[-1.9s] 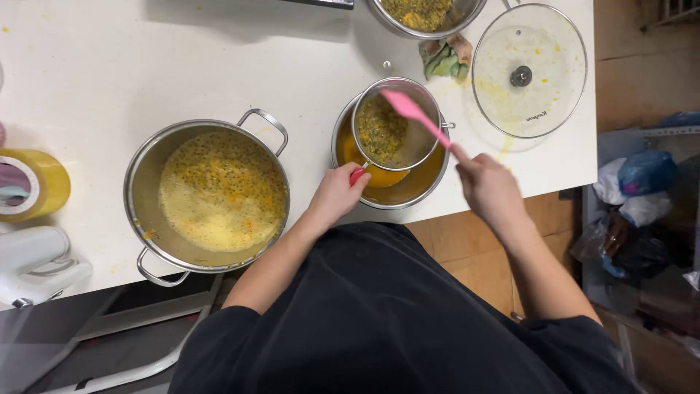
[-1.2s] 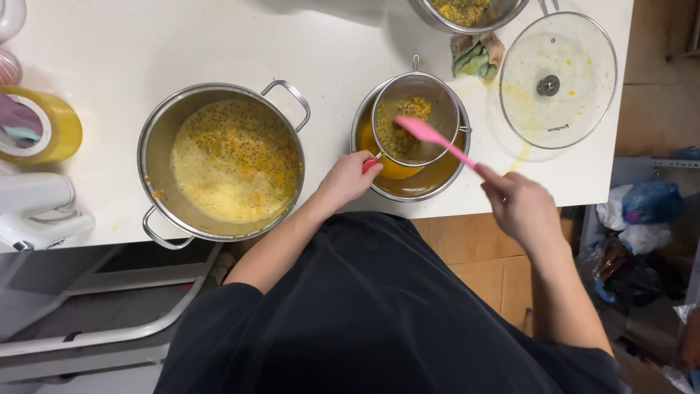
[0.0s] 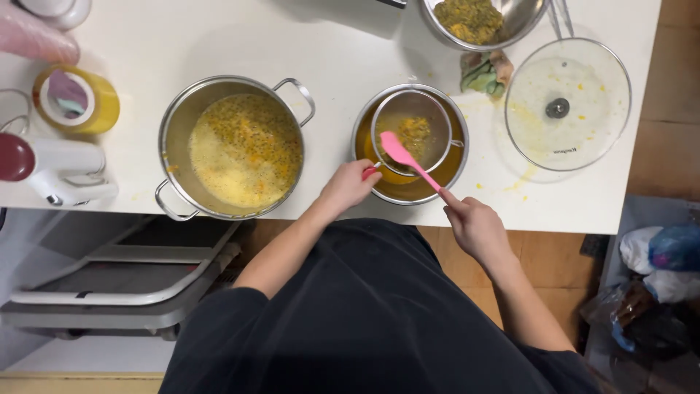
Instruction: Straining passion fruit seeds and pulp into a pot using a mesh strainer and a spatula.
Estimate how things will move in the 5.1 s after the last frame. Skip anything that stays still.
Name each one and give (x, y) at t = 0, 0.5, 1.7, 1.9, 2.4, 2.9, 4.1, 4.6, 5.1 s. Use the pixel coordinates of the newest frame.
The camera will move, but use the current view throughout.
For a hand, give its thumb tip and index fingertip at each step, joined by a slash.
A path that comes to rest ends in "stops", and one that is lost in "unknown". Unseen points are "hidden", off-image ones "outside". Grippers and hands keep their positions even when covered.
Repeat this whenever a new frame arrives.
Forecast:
pink silicone spatula: (421, 172) (447, 160) (447, 164) (436, 143) (436, 144) (438, 161) (459, 145) (433, 164) (463, 140)
right hand: (448, 211)/(440, 190) (471, 191)/(468, 177) (476, 200)/(469, 180) (461, 180)/(454, 166) (467, 178)/(461, 163) (462, 192)/(458, 177) (484, 181)/(478, 165) (461, 197)/(451, 181) (486, 179)/(481, 159)

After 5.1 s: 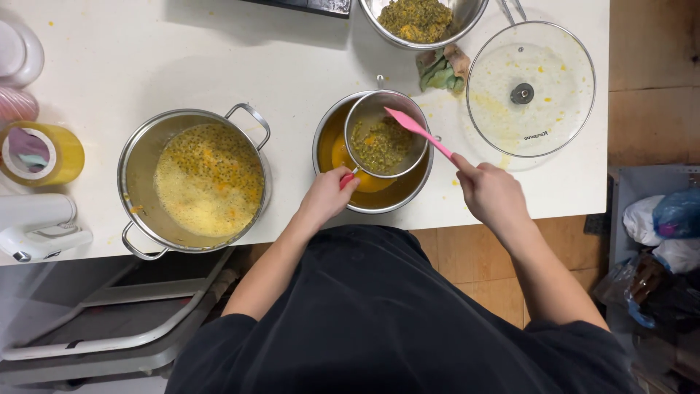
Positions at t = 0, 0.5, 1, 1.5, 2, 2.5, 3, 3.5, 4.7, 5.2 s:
pink silicone spatula: (432, 140) (407, 168) (405, 170) (412, 168) (407, 171) (425, 144) (407, 165) (414, 165) (418, 175) (427, 162)
right hand: (460, 176)/(453, 157) (439, 201)/(428, 182) (436, 204)/(423, 185) (446, 201)/(435, 182) (439, 202)/(427, 183) (453, 177)/(448, 161) (440, 194)/(430, 177) (444, 195)/(434, 177) (449, 206)/(439, 188) (457, 198)/(448, 176)

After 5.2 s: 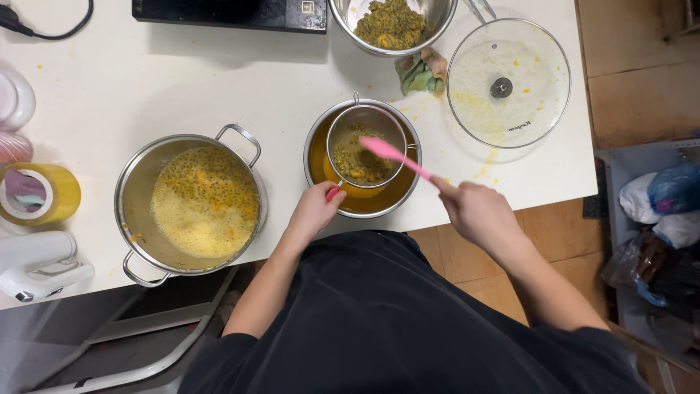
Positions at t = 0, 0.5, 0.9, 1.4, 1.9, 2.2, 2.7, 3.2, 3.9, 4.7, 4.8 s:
pink silicone spatula: (411, 164) (408, 171) (400, 188) (410, 169) (402, 170) (425, 147) (399, 178) (402, 182) (414, 169) (383, 154) (380, 174)
right hand: (444, 196)/(433, 176) (441, 202)/(429, 179) (445, 215)/(418, 191) (450, 184)/(431, 168) (438, 196)/(424, 176) (460, 172)/(452, 154) (419, 188)/(407, 185) (428, 195)/(413, 192) (447, 196)/(435, 175) (413, 181)/(401, 163) (410, 194)/(397, 180)

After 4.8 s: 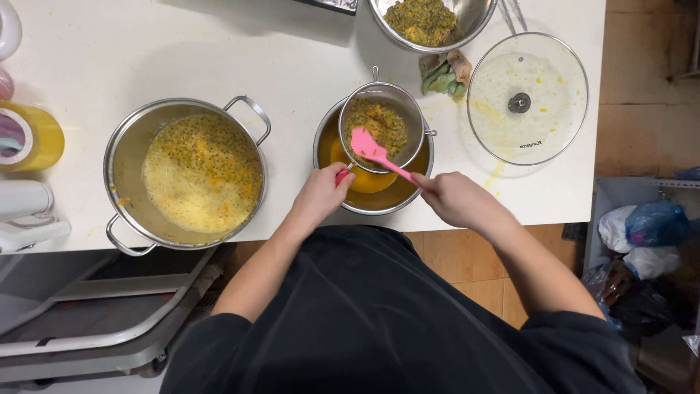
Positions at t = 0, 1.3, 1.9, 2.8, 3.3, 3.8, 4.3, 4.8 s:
pink silicone spatula: (395, 169) (424, 165) (411, 150) (396, 150) (405, 137) (402, 149) (411, 150) (408, 164)
right hand: (423, 193)/(411, 177) (449, 182)/(443, 173) (444, 178)/(431, 177) (432, 172)/(427, 160) (443, 158)/(434, 141) (446, 170)/(425, 148) (450, 177)/(437, 157) (443, 195)/(432, 173)

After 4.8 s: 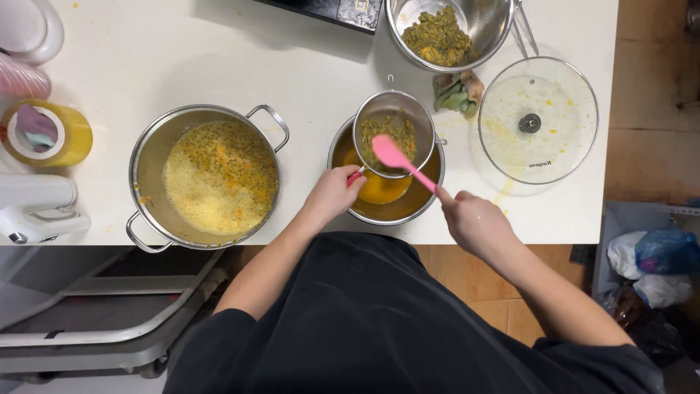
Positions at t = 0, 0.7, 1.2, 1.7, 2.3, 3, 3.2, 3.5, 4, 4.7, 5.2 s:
mesh strainer with red handle: (394, 134) (387, 154) (392, 163) (386, 149) (394, 140) (391, 140) (386, 140) (389, 144) (397, 144) (390, 142) (384, 137)
pink silicone spatula: (417, 174) (439, 160) (433, 159) (420, 163) (417, 166) (427, 175) (440, 174) (427, 177) (420, 161) (429, 163) (415, 170)
left hand: (363, 178)/(361, 175) (357, 197)/(354, 191) (360, 203)/(357, 200) (358, 191)/(356, 187) (366, 187)/(360, 178) (364, 185)/(353, 183) (344, 192)/(317, 163) (349, 201)/(342, 188) (364, 202)/(355, 190) (359, 200)/(347, 189) (348, 193)/(339, 181)
right hand: (450, 206)/(440, 184) (468, 174)/(471, 176) (462, 173)/(461, 172) (448, 171)/(444, 169) (445, 189)/(443, 188) (447, 201)/(445, 196) (456, 208)/(456, 199) (445, 211)/(444, 203) (448, 191)/(445, 172) (464, 187)/(452, 168) (431, 199)/(427, 187)

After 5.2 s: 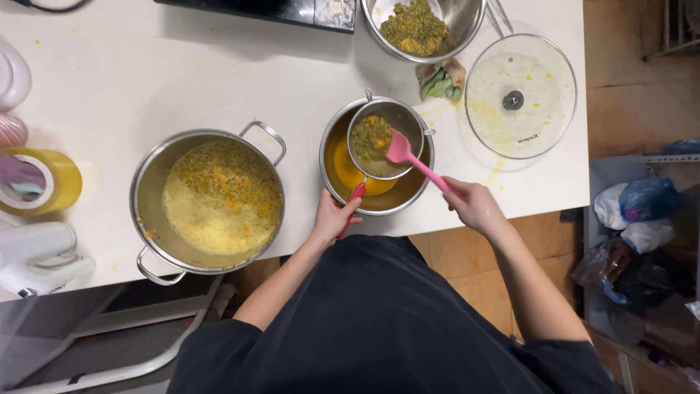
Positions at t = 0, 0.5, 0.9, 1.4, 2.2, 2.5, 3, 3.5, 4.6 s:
pink silicone spatula: (422, 169) (434, 154) (434, 160) (434, 144) (424, 146) (412, 159) (411, 155) (413, 149) (423, 144)
right hand: (442, 195)/(435, 183) (470, 182)/(445, 165) (471, 186)/(445, 168) (462, 180)/(453, 157) (450, 165)/(443, 155) (442, 170)/(432, 162) (433, 167)/(427, 160) (433, 162)/(429, 157) (450, 157)/(445, 152)

